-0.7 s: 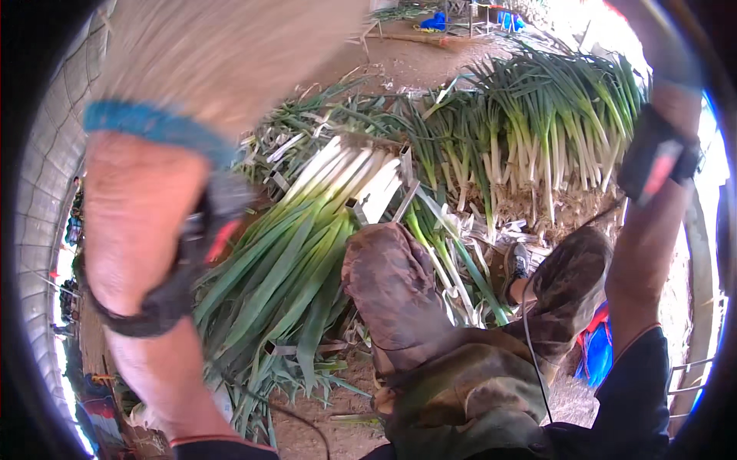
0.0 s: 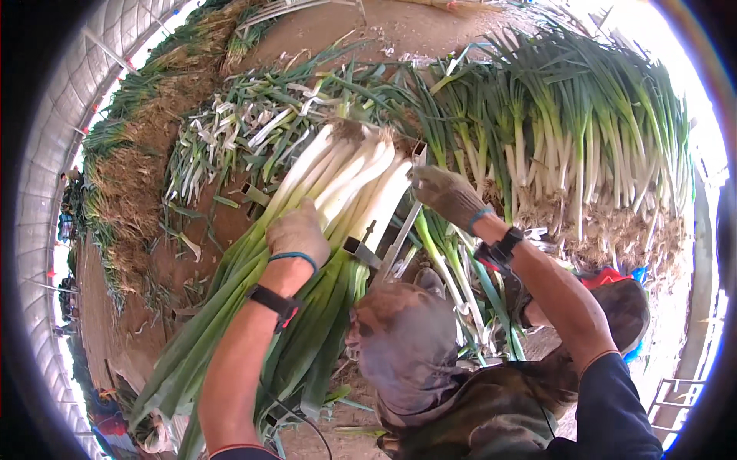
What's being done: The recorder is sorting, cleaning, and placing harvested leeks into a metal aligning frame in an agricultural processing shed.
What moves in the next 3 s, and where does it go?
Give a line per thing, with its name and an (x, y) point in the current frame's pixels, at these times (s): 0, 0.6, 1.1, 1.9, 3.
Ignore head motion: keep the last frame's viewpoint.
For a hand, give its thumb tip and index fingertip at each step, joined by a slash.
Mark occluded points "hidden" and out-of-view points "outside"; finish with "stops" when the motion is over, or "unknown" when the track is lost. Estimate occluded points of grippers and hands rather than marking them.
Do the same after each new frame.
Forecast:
peeled leek with white stalk and green leaves: (317, 219) (246, 196) (271, 213) (271, 207) (271, 207)
left hand: (312, 233)/(305, 208) (244, 211)/(248, 167) (277, 234)/(274, 214) (288, 246)/(290, 218) (285, 303)/(284, 265)
right hand: (415, 192)/(417, 171) (356, 207)/(369, 183) (349, 206)/(359, 177) (326, 219)/(324, 182) (469, 202)/(482, 200)

